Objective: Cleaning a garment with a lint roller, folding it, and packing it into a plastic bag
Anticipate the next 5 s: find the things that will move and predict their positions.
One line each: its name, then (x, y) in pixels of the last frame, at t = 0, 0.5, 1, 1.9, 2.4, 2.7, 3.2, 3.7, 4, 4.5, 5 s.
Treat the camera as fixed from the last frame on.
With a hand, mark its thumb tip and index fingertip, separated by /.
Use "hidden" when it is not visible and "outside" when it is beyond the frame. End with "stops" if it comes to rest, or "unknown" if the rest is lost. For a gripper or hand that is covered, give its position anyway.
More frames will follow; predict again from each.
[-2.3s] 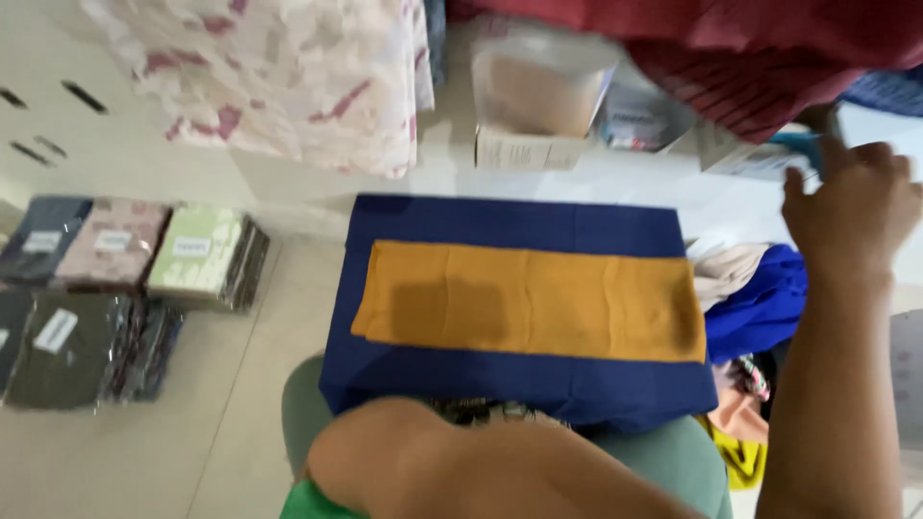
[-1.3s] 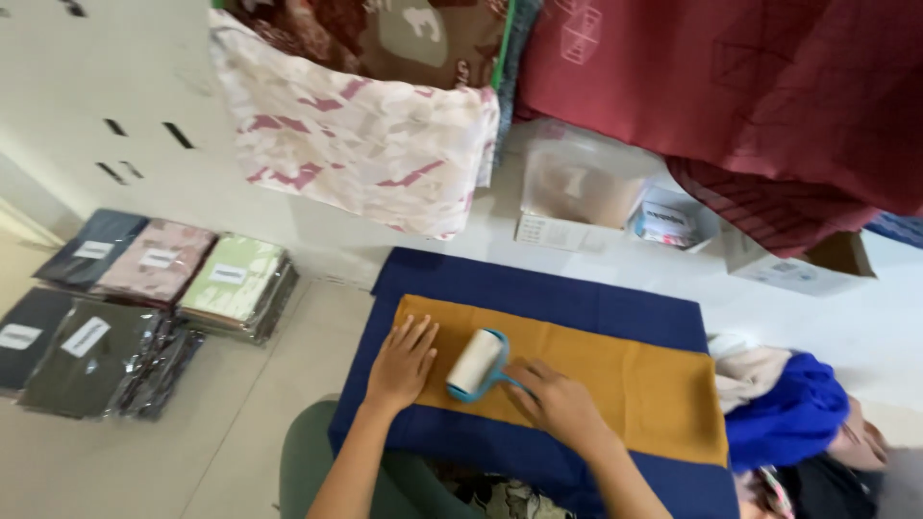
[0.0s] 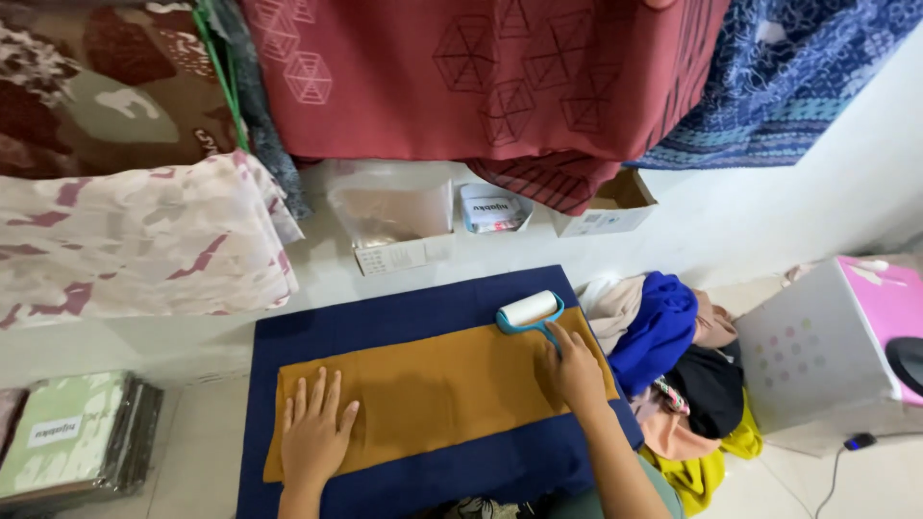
teal-handled lint roller: (534, 316) (594, 380) (520, 349) (516, 418) (502, 347) (542, 411) (630, 201) (624, 215) stops
mustard yellow garment: (440, 392) (440, 392) (440, 392) (440, 392) (440, 392) (440, 392) (440, 392) (444, 394) (440, 396) (479, 376) (501, 372)
left hand: (355, 406)/(335, 371) (353, 407)/(334, 372) (352, 404)/(331, 369) (347, 407)/(326, 371) (344, 410)/(324, 374) (346, 408)/(326, 372) (311, 409)/(255, 404) (308, 414)/(289, 432) (304, 438)/(289, 385) (424, 371)/(416, 317) (568, 377)/(561, 334)
right hand: (548, 345)/(547, 324) (605, 417)/(610, 389) (555, 393)/(549, 366) (539, 455)/(539, 418) (513, 391)/(518, 354) (564, 456)/(567, 418) (641, 227)/(648, 200) (578, 309)/(580, 260) (444, 459)/(415, 356) (449, 446)/(427, 345) (590, 348)/(568, 337)

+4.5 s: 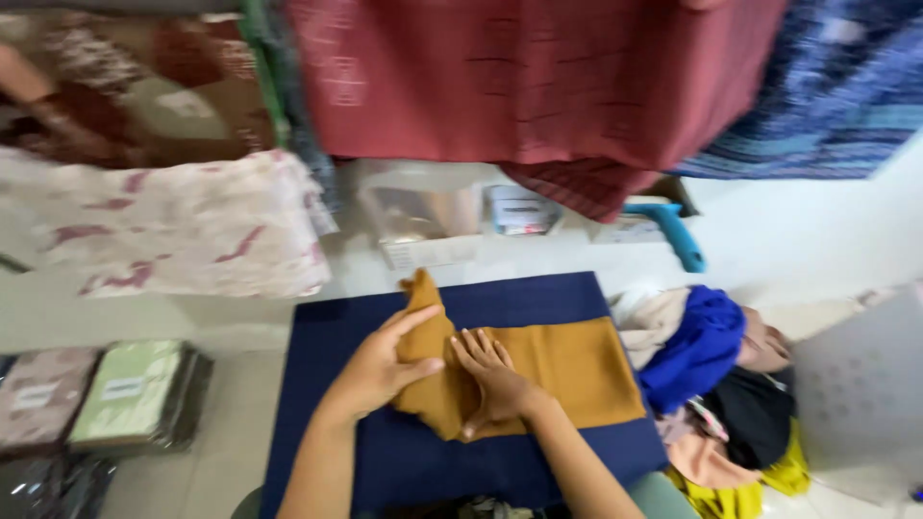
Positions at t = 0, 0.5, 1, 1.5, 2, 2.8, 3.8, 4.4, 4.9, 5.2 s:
mustard yellow garment: (498, 375) (522, 374) (539, 376) (548, 375) (557, 375) (464, 290) (447, 374) (440, 349) (440, 347) (457, 356)
left hand: (443, 364)/(440, 311) (594, 385)/(590, 341) (552, 369)/(555, 343) (441, 366)/(473, 357) (471, 356)/(474, 353) (410, 317)/(405, 300) (415, 394)/(410, 387) (404, 321)/(391, 329) (415, 322)/(396, 321) (429, 375)/(406, 374)
right hand: (466, 441)/(453, 339) (619, 358)/(597, 345) (596, 379)/(610, 333) (465, 434)/(491, 417) (514, 420)/(516, 417) (530, 291)/(523, 288) (504, 381)/(509, 382) (478, 309)/(486, 312) (469, 304)/(479, 310) (522, 371)/(512, 354)

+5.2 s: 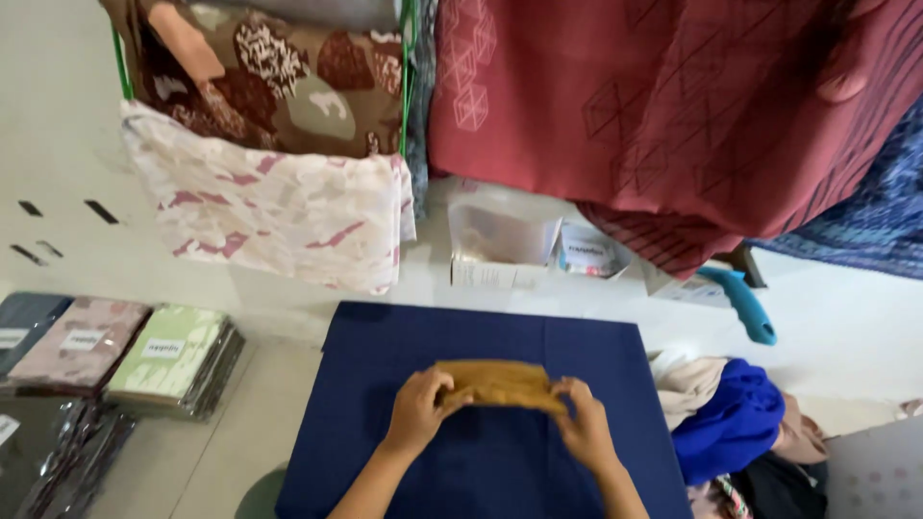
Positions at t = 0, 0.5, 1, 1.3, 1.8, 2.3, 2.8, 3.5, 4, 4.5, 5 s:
mustard yellow garment: (498, 385) (486, 400) (476, 399) (471, 401) (506, 428) (578, 436) stops
clear plastic bag: hidden hidden hidden hidden hidden hidden (521, 225) (477, 390) (465, 435) stops
left hand: (471, 398)/(448, 393) (450, 389)/(439, 394) (451, 382)/(432, 387) (452, 387)/(439, 388) (479, 385)/(475, 380) (566, 265)/(553, 247) (542, 193)/(528, 187) (458, 445)/(464, 457) (450, 487)/(438, 467) (491, 451)/(489, 436) (485, 453)/(485, 437)
right hand: (559, 413)/(552, 393) (528, 385)/(528, 393) (500, 370)/(491, 345) (469, 395)/(473, 352) (503, 427)/(482, 396) (582, 421)/(569, 397) (577, 420)/(568, 396) (576, 420)/(565, 395) (574, 420)/(565, 400) (579, 419)/(572, 401) (579, 419)/(571, 394)

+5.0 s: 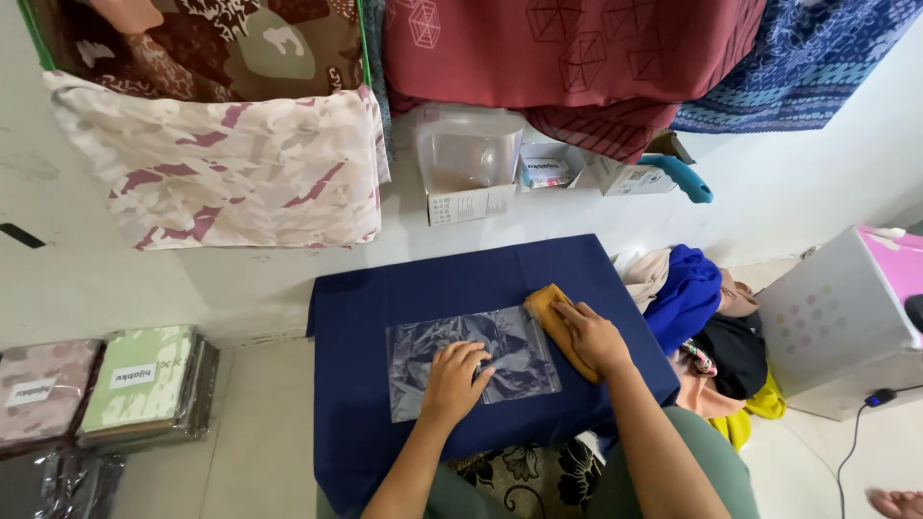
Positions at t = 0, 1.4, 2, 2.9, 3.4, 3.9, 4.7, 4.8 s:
mustard yellow garment: (564, 333) (574, 331) (572, 365) (551, 355) (518, 353) (502, 341) (503, 335) (507, 340)
clear plastic bag: (472, 362) (465, 354) (459, 354) (463, 339) (457, 318) (458, 320) stops
left hand: (493, 369)/(488, 357) (496, 365)/(487, 356) (509, 353)/(506, 352) (516, 329)/(516, 326) (448, 350)/(453, 346) (450, 338)/(473, 340) (405, 352)/(407, 355) (404, 356)/(407, 356)
right hand: (565, 319)/(553, 300) (579, 320)/(557, 305) (584, 359)/(550, 344) (535, 340)/(526, 310) (517, 331)/(509, 304) (508, 345)/(494, 311) (512, 372)/(512, 309) (520, 387)/(518, 323)

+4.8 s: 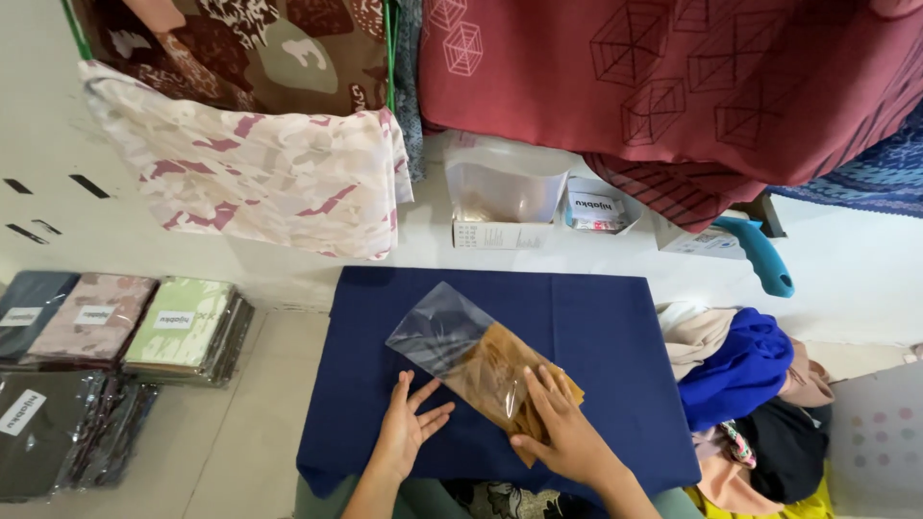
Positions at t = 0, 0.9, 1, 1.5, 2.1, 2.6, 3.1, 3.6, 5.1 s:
mustard yellow garment: (511, 386) (507, 391) (508, 393) (509, 390) (506, 392) (506, 394) (515, 390) (502, 381) (465, 353)
clear plastic bag: (467, 358) (469, 356) (468, 358) (468, 357) (462, 356) (461, 358) (473, 362) (472, 361) (487, 360)
left hand: (400, 377)/(409, 371) (412, 386)/(416, 376) (411, 384)/(417, 376) (412, 384)/(417, 375) (413, 384)/(418, 373) (424, 393)/(402, 374) (522, 383)/(522, 341) (523, 392)/(522, 343) (453, 354)/(439, 322)
right hand: (512, 439)/(526, 372) (493, 460)/(469, 405) (497, 459)/(468, 410) (485, 436)/(483, 362) (478, 444)/(452, 394) (475, 445)/(451, 398) (510, 475)/(494, 412) (521, 436)/(507, 401) (543, 404)/(525, 378)

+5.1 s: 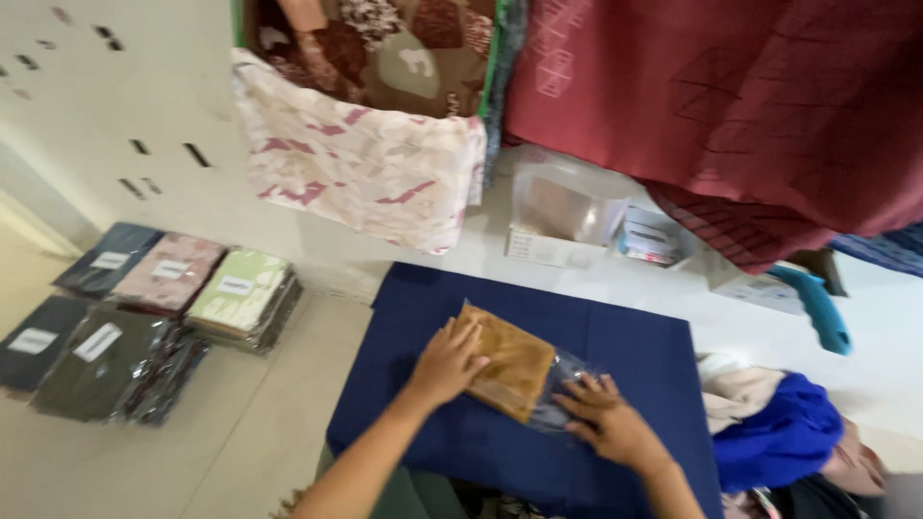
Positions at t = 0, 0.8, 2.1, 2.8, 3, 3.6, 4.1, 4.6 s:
mustard yellow garment: (499, 362) (507, 366) (503, 357) (486, 333) (498, 360) (528, 385) (528, 384) (517, 385)
clear plastic bag: (519, 372) (523, 370) (525, 360) (496, 341) (518, 384) (549, 393) stops
left hand: (487, 360)/(479, 327) (509, 358)/(495, 319) (551, 333)/(548, 328) (498, 359)/(485, 370) (534, 431)/(528, 426) (530, 381)/(526, 340) (527, 385)/(518, 339) (445, 331)/(445, 314)
right hand: (568, 426)/(553, 397) (512, 367)/(548, 335) (588, 413)/(610, 383) (555, 342)/(552, 341) (567, 383)/(563, 379) (532, 386)/(570, 355) (527, 387)/(569, 356) (651, 255)/(653, 232)

